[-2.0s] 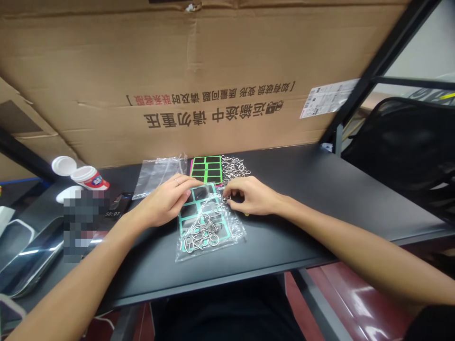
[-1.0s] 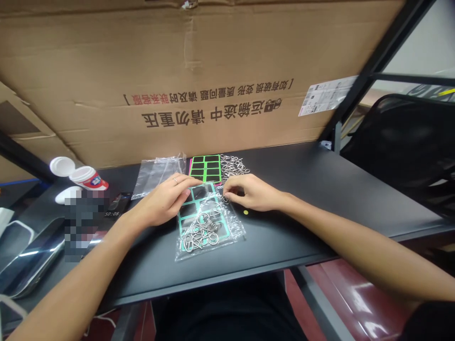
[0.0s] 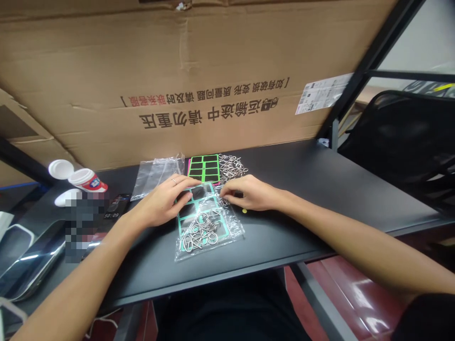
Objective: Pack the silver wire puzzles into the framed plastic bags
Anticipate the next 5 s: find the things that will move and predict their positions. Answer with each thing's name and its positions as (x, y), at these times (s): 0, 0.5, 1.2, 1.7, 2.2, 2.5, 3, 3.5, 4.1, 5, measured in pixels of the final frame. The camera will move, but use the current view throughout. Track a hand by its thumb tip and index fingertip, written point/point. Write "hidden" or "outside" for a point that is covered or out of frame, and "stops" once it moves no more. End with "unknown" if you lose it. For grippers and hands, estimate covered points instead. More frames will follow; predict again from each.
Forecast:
left hand: (191, 195)/(202, 185) (191, 195)/(201, 185) (192, 195)/(201, 184) (212, 207)/(217, 205) (214, 207)/(217, 199) (213, 207)/(215, 202) (212, 203)/(210, 199) (215, 200)/(212, 199) (218, 204)/(212, 206) (217, 198)/(215, 205)
right hand: (227, 198)/(222, 201) (228, 210)/(223, 206) (228, 202)/(227, 192) (219, 207)/(212, 194) (220, 203)/(219, 203) (220, 204)/(220, 206) (218, 200)/(221, 197) (217, 200)/(222, 197) (216, 198)/(216, 196) (218, 207)/(209, 192)

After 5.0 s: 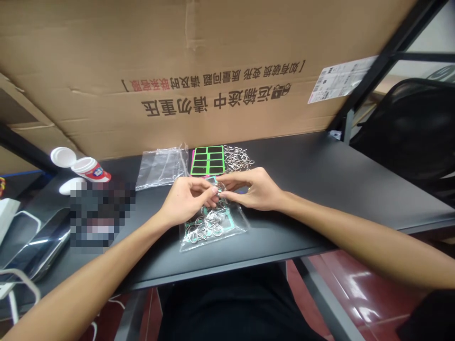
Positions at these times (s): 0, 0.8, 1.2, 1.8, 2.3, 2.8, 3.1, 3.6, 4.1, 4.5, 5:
silver wire puzzle: (220, 190) (221, 190) (222, 189) (245, 158) (237, 173) hidden hidden hidden hidden hidden hidden
left hand: (222, 190)/(219, 196) (223, 197)/(220, 192) (219, 192)/(215, 188) (217, 193)/(214, 191) (211, 189)/(211, 183) (205, 187)/(205, 182) (200, 186)/(199, 188) (199, 180)/(199, 183) (199, 182)/(200, 184) (199, 181)/(200, 183) (199, 178)/(198, 181)
right hand: (223, 198)/(214, 183) (227, 194)/(210, 183) (226, 189)/(210, 180) (246, 157)/(242, 150) (237, 180)/(235, 179) (233, 203)/(227, 207) (234, 208)/(222, 208) (241, 207)/(241, 203) (238, 211)/(226, 212) (237, 188)/(243, 194) (234, 210)/(219, 205)

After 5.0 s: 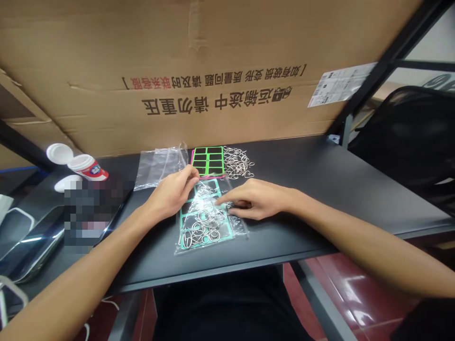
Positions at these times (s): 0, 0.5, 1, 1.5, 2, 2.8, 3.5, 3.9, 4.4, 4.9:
tangled bunch of silver wire puzzles: (201, 230) (202, 230) (209, 234) (208, 234) (203, 232) (219, 208) (227, 202) (232, 203) (232, 203) (236, 205)
silver wire puzzle: hidden hidden hidden hidden hidden (234, 198) (236, 190) (245, 180) (243, 174) hidden
left hand: (198, 178)/(197, 181) (198, 177)/(196, 180) (206, 194)/(202, 196) (198, 183)/(196, 187) (198, 175)/(194, 184) (197, 175)/(195, 184) (200, 180)/(196, 188) stops
right hand: (233, 212)/(218, 206) (230, 227)/(217, 219) (232, 213)/(244, 208) (237, 201)/(236, 204) (225, 225)/(204, 215) (239, 207)/(246, 203) (240, 187)/(234, 183) (244, 181)/(241, 178) (249, 176)/(247, 177) (249, 211)/(253, 208)

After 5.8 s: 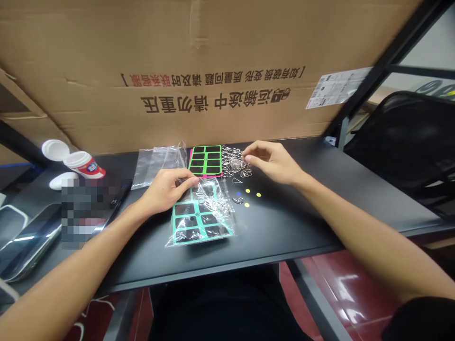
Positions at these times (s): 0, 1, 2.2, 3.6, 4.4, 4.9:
clear plastic bag: (202, 212) (203, 214) (205, 222) stops
teal and black grid card: (200, 212) (200, 214) (200, 222) stops
small silver wire hook puzzle: (239, 200) (239, 200) (238, 202) (246, 200) (246, 190) hidden
left hand: (199, 180)/(195, 188) (199, 180)/(195, 188) (202, 189)/(200, 192) stops
right hand: (245, 160)/(244, 159) (242, 183)/(238, 183) (245, 206)/(243, 207) (248, 185)/(246, 188) (254, 193)/(255, 198) (250, 191)/(239, 196)

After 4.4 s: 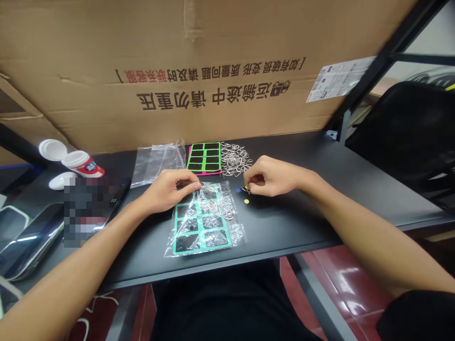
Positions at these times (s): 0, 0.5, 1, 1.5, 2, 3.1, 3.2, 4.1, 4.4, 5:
silver wire puzzle: (228, 211) (228, 211) (235, 208) (236, 185) (241, 171) hidden hidden hidden hidden hidden
silver wire puzzle: hidden hidden hidden hidden hidden (219, 204) (223, 203) (231, 196) stops
right hand: (254, 190)/(255, 195) (250, 187)/(238, 192) (243, 209)/(236, 212) (241, 189)/(241, 190) (247, 174)/(246, 177) (232, 211)/(219, 210) (233, 211)/(223, 211) (245, 188)/(241, 188) (247, 176)/(243, 180) (243, 195)/(234, 200)

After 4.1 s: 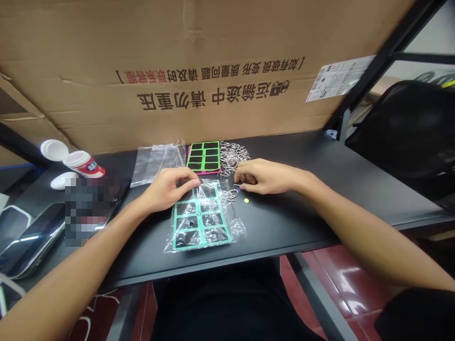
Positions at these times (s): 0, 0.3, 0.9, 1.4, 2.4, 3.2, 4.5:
clear plastic bag: (204, 216) (205, 216) (204, 217) (205, 217) (202, 189) (192, 128) (162, 161)
teal and black grid card: (200, 216) (201, 216) (201, 217) (201, 217) (201, 188) (235, 129) (199, 157)
silver wire puzzle: (230, 195) (230, 195) (232, 196) (238, 176) hidden hidden hidden
left hand: (200, 183)/(198, 186) (200, 182)/(198, 186) (201, 183)/(198, 186) (200, 184)/(198, 187) (191, 165)/(184, 155) (184, 158)/(179, 156) (171, 171)/(164, 160)
right hand: (245, 187)/(241, 187) (247, 175)/(243, 179) (242, 194)/(234, 199) (246, 179)/(238, 182) (225, 192)/(220, 178) (249, 138)/(253, 145) (228, 174)/(217, 158)

